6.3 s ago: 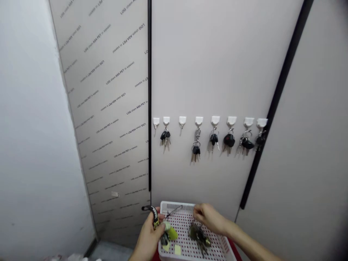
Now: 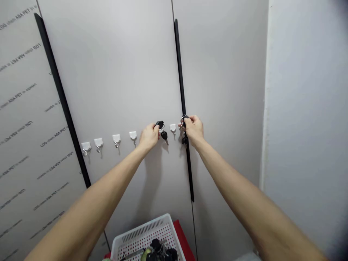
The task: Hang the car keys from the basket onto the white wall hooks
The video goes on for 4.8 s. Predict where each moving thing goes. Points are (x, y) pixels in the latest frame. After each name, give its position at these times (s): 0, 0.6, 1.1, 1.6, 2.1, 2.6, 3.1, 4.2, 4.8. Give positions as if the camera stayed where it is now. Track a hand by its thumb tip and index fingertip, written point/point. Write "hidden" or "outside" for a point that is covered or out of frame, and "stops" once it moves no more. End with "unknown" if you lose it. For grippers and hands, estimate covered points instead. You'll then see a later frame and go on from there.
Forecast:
car keys with metal clip: hidden hidden hidden hidden hidden hidden hidden (167, 193) (184, 151)
large black-headed car keys: (160, 126) (161, 131) (156, 222) hidden hidden hidden hidden hidden hidden
black keys on large ring: (185, 122) (186, 130) (163, 219) hidden hidden hidden hidden hidden hidden
left hand: (158, 127)/(160, 133) (159, 132)/(161, 138) (157, 224)/(157, 229) unknown
right hand: (184, 121)/(181, 123) (187, 130)/(186, 132) (162, 212)/(162, 215) (162, 237)/(164, 244) (157, 162)/(156, 183) (148, 186)/(154, 205) outside/(158, 253) (166, 182)/(165, 185) (182, 140)/(182, 144)

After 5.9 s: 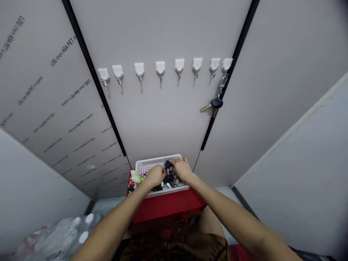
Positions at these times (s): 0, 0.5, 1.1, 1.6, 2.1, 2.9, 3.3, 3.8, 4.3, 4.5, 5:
bunch of brass and silver keys: hidden hidden hidden hidden hidden hidden hidden (173, 178) (174, 168) (172, 163) (178, 158)
large black-headed car keys: hidden hidden (167, 166) (170, 153) (203, 99) (210, 91) stops
left hand: (164, 174)/(165, 174) (164, 168)/(165, 163) (164, 170)/(166, 164) (173, 155)/(174, 151) (206, 94)/(205, 92) (183, 142)/(184, 138) (158, 175)/(161, 171) (169, 168)/(171, 162) (172, 165)/(173, 164) (170, 159)/(170, 161) (168, 149)/(168, 144)
right hand: (175, 167)/(173, 167) (172, 161)/(172, 163) (171, 164)/(170, 165) (174, 150)/(173, 153) (213, 82)/(209, 87) (195, 132)/(191, 129) (168, 172)/(166, 172) (172, 164)/(171, 166) (175, 154)/(175, 156) (176, 152)/(176, 154) (177, 146)/(177, 148)

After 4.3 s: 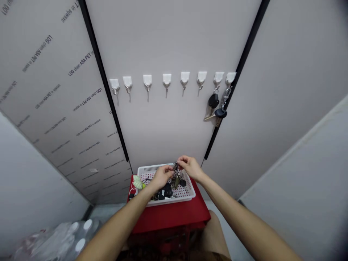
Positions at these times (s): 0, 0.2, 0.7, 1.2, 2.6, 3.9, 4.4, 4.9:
bunch of brass and silver keys: (176, 176) (175, 171) (181, 166) (195, 124) (194, 108) stops
black keys on large ring: (183, 183) (183, 183) (183, 183) (183, 183) (179, 182) (182, 100) stops
left hand: (175, 173)/(175, 172) (173, 167)/(173, 169) (171, 156)/(171, 151) (191, 121)/(194, 120) (166, 184)/(170, 180) (181, 99)/(186, 99) (175, 112)/(177, 109) (159, 174)/(162, 172)
right hand: (177, 162)/(178, 164) (179, 160)/(179, 162) (180, 154)/(180, 156) (196, 109)/(195, 112) (179, 177)/(179, 179) (186, 88)/(184, 86) (191, 94)/(188, 90) (168, 177)/(164, 175)

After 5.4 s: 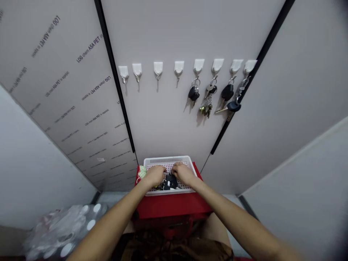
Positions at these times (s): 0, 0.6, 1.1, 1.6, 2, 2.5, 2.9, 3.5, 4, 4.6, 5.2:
bunch of black-headed keys: (174, 161) (176, 150) (176, 109) (177, 86) (178, 93) stops
small black-headed keys: hidden (175, 185) (175, 185) (175, 185) (175, 185) (174, 183) (171, 157) (158, 97) (157, 90) stops
black and silver key bunch: hidden (165, 186) (165, 186) (165, 186) (165, 186) (165, 186) (165, 186) (165, 186) (165, 186) (161, 184) (162, 167)
left hand: (163, 175)/(165, 174) (178, 152)/(180, 151) (178, 110)/(180, 112) (179, 86)/(180, 92) (169, 142)/(169, 137) (163, 175)/(166, 171) (170, 161)/(174, 162) (154, 105)/(160, 104) (151, 99)/(153, 96) (156, 185)/(160, 182) (158, 181)/(161, 172)
right hand: (175, 174)/(172, 175) (177, 143)/(178, 144) (181, 101)/(178, 103) (184, 76)/(178, 75) (179, 140)/(174, 136) (175, 187)/(171, 185) (174, 158)/(170, 154) (161, 93)/(159, 90) (158, 84)/(157, 80) (164, 189)/(161, 186) (167, 169)/(167, 171)

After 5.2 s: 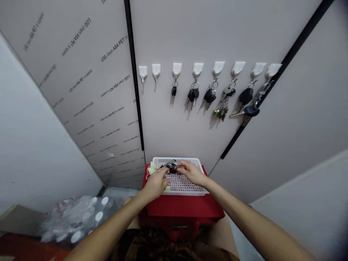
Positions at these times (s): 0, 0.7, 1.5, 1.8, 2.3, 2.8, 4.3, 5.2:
keys with green charm and lanyard: (152, 170) (152, 170) (152, 170) (152, 170) (153, 180) (153, 181) (132, 125) (144, 122)
black and silver key bunch: (172, 167) (172, 164) (157, 85) (155, 94) stops
left hand: (169, 181)/(171, 171) (174, 163)/(174, 155) (154, 85)/(157, 85) (150, 100)/(150, 98) (153, 169)/(154, 163) (145, 178)/(145, 172) (137, 92)/(140, 99) (166, 101)/(149, 73)
right hand: (177, 170)/(177, 171) (178, 163)/(174, 159) (158, 73)/(155, 76) (159, 82)/(154, 81) (164, 170)/(162, 171) (161, 180)/(158, 171) (132, 84)/(138, 86) (183, 106)/(197, 77)

